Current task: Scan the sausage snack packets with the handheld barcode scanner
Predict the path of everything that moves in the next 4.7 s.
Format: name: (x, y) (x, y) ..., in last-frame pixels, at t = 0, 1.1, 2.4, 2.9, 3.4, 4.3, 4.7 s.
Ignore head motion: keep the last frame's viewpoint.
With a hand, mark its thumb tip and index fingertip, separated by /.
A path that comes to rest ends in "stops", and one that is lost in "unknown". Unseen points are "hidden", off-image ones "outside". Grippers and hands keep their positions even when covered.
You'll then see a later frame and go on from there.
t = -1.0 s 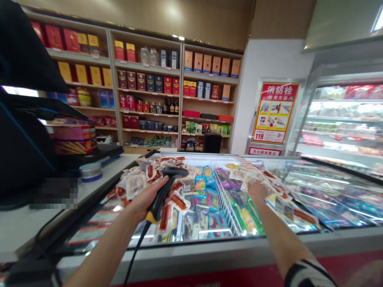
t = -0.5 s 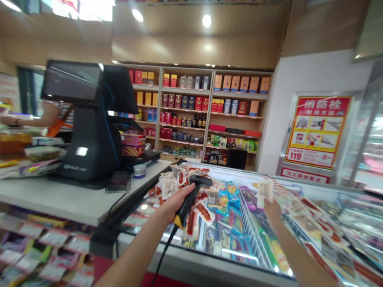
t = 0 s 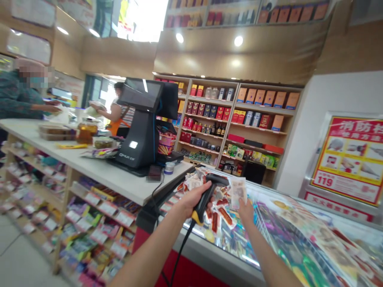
black and yellow handheld barcode scanner: (207, 195) (223, 195) (216, 191) (224, 192) (224, 192) (226, 192) (224, 190)
white-backed sausage snack packet: hidden (247, 198) (234, 199) (234, 199) (234, 199) (234, 199) hidden
white-backed sausage snack packet: hidden hidden hidden hidden (248, 196) (251, 194) (236, 196)
left hand: (209, 183)/(214, 193) (225, 183)/(231, 194) (219, 184)/(220, 189) (226, 184)/(230, 192) (225, 181)/(232, 190) (229, 182)/(234, 191) (227, 182)/(230, 189)

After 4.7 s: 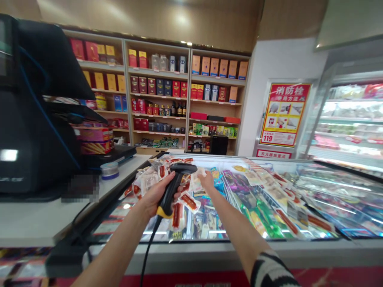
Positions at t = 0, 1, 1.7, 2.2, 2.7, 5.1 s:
black and yellow handheld barcode scanner: (173, 187) (181, 180) (173, 198) (178, 196) (183, 194) (177, 193)
white-backed sausage snack packet: (198, 179) (194, 187) (194, 187) hidden hidden hidden
white-backed sausage snack packet: hidden hidden (220, 184) (213, 183) (215, 181) (196, 189)
left hand: (176, 174)/(181, 182) (184, 171)/(188, 176) (175, 183)/(183, 193) (180, 179)/(191, 188) (184, 177)/(196, 188) (181, 179)/(189, 186)
right hand: (199, 175)/(202, 172) (238, 172)/(238, 168) (226, 182)/(223, 180) (220, 184)/(221, 177) (221, 182)/(222, 176) unknown

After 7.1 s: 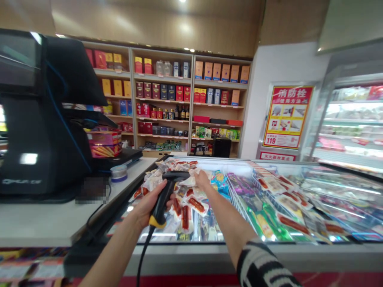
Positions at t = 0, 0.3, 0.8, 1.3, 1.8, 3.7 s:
black and yellow handheld barcode scanner: (165, 195) (187, 192) (197, 194) (186, 194) (190, 193) (247, 192)
white-backed sausage snack packet: (191, 177) (205, 188) stops
red sausage snack packet: hidden hidden (255, 195) (220, 179) (219, 176) hidden
left hand: (168, 183)/(173, 189) (191, 183)/(196, 190) (199, 183)/(205, 189) (188, 179)/(195, 187) (191, 178)/(200, 187) (237, 187)/(235, 183)
right hand: (193, 171)/(194, 170) (248, 196)/(248, 187) (254, 194)/(256, 190) (219, 181)/(221, 172) (217, 180)/(218, 171) (247, 182)/(245, 183)

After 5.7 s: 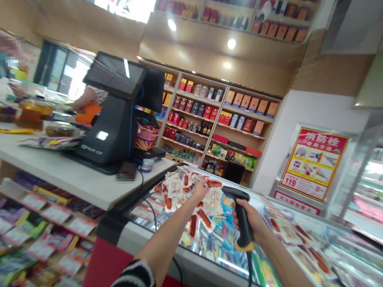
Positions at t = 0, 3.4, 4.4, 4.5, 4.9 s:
black and yellow handheld barcode scanner: (242, 217) (229, 206) (212, 209) (214, 209) (216, 208)
clear dark snack packet: hidden (301, 239) (243, 201) stops
left hand: (206, 191)/(210, 181) (233, 203)/(232, 209) (218, 200)/(218, 208) (219, 200)/(219, 209) (223, 199)/(223, 207)

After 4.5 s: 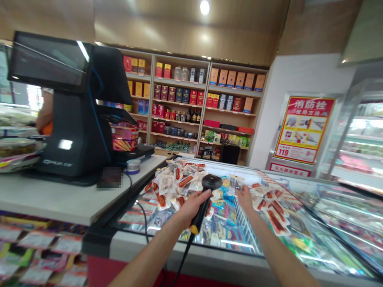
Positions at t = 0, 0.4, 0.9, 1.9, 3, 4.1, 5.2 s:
black and yellow handheld barcode scanner: (205, 201) (207, 199) (211, 199) (213, 193) (181, 189) (206, 197) (208, 197)
clear dark snack packet: (236, 184) (237, 184) (237, 184) (236, 180) (215, 179) hidden hidden
white-backed sausage snack packet: hidden hidden hidden hidden hidden (247, 195) (233, 186)
left hand: (209, 191)/(210, 199) (213, 189)/(215, 196) (217, 188)/(220, 197) (218, 184)/(221, 190) (187, 180)/(188, 187) (212, 188)/(215, 193) (213, 185)/(216, 192)
right hand: (237, 190)/(237, 187) (238, 190)/(238, 186) (237, 189)/(237, 187) (237, 186)/(237, 184) (218, 178)/(219, 176) (248, 198)/(254, 190) (236, 186)/(238, 189)

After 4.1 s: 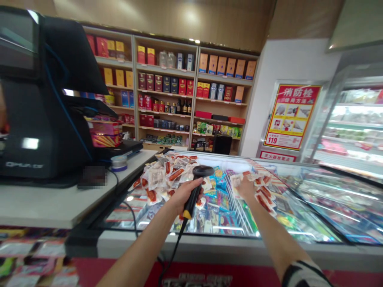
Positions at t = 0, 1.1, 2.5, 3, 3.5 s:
black and yellow handheld barcode scanner: (196, 189) (197, 189) (174, 188) (198, 189) (198, 189)
white-backed sausage snack packet: (238, 183) (223, 175) (201, 174) hidden hidden
red sausage snack packet: hidden hidden hidden (249, 188) (234, 179)
left hand: (201, 179)/(204, 184) (201, 177)/(206, 184) (178, 176)/(182, 183) (201, 179)/(206, 184) (202, 177)/(206, 183)
right hand: (238, 186)/(244, 178) (227, 176)/(228, 178) (202, 169)/(204, 165) (247, 185)/(251, 185) (233, 182)/(234, 176)

